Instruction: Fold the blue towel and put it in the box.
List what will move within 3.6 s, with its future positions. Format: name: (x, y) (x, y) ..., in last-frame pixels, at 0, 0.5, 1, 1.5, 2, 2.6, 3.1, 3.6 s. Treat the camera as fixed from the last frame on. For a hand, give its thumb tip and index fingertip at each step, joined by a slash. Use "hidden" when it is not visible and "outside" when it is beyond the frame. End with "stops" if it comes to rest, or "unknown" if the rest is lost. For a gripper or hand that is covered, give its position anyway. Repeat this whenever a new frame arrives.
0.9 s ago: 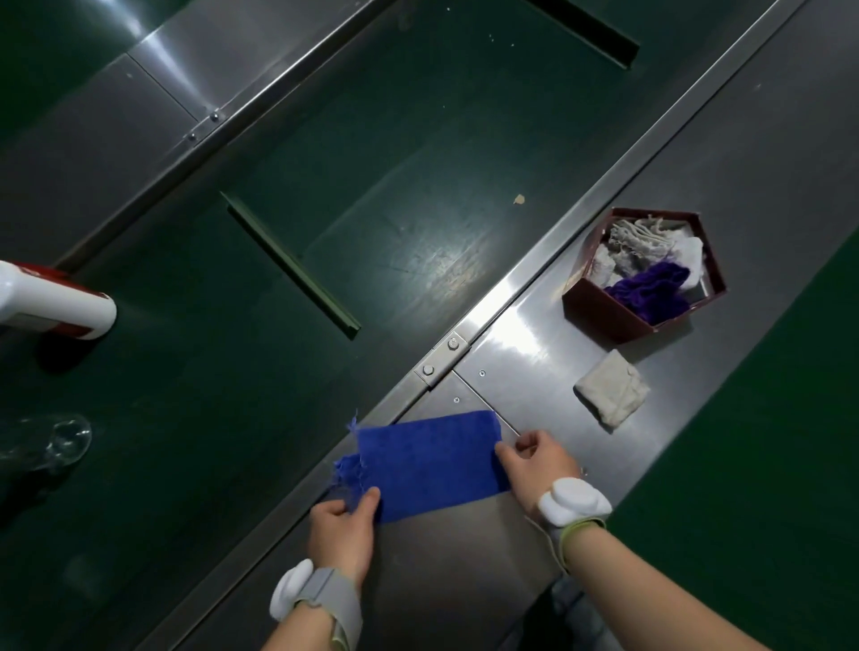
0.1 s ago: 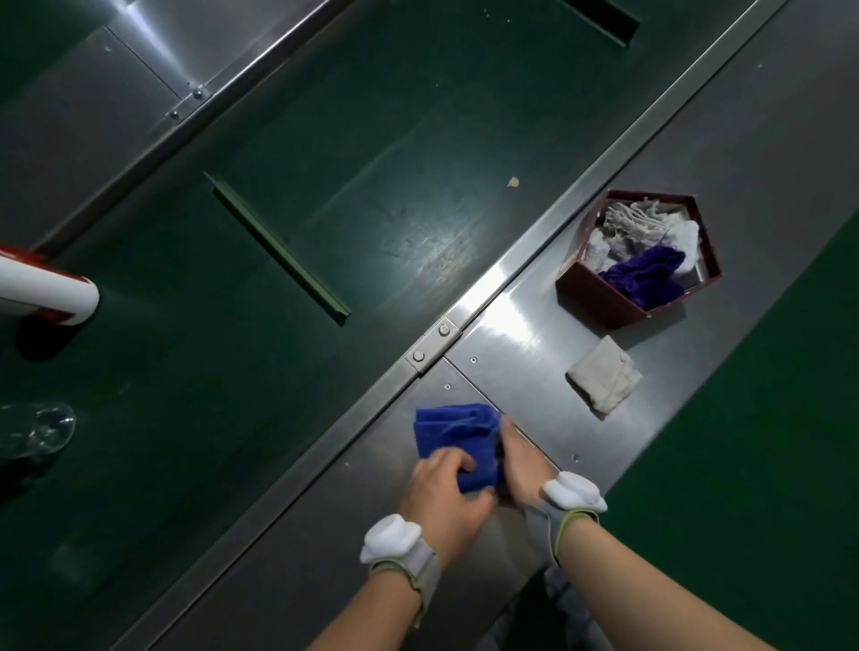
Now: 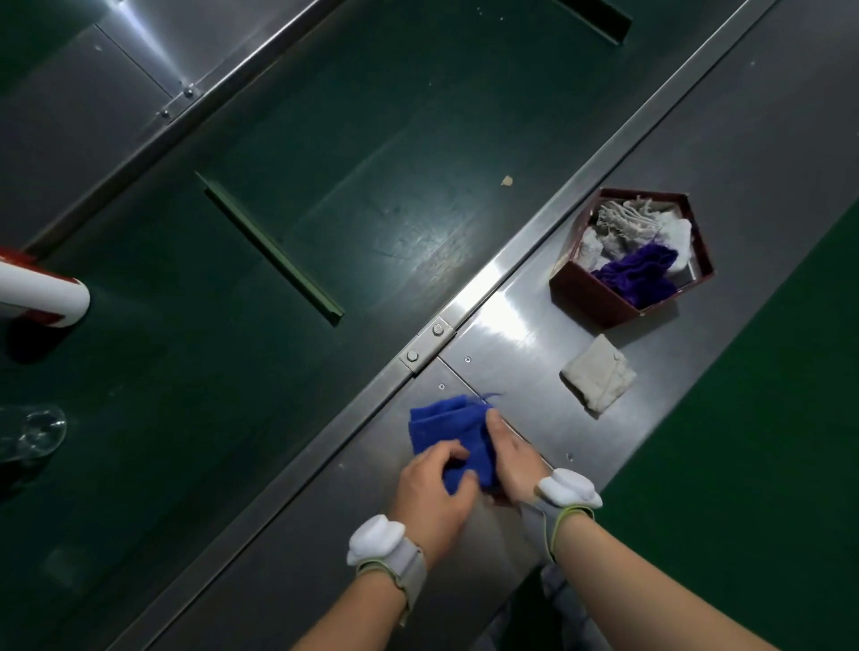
blue towel: (452, 435) (493, 475) (660, 253) (645, 216) (622, 225) (632, 227) (625, 228) (619, 239)
folded off-white cloth: (599, 375) (599, 375) (599, 375) (599, 375) (599, 375) (599, 375) (607, 384) (656, 233)
left hand: (470, 473)/(467, 455) (472, 486)/(478, 479) (624, 258)/(638, 232) (630, 232)/(630, 214) (615, 264)/(603, 243) (609, 257)/(600, 259) (654, 309)/(627, 270) (646, 321)/(634, 272)
right hand: (487, 411)/(477, 437) (503, 483)/(496, 480) (667, 274)/(655, 275) (640, 217)/(645, 182) (618, 232)/(618, 201) (660, 242)/(661, 249) (599, 394)/(604, 354) (650, 260)/(658, 211)

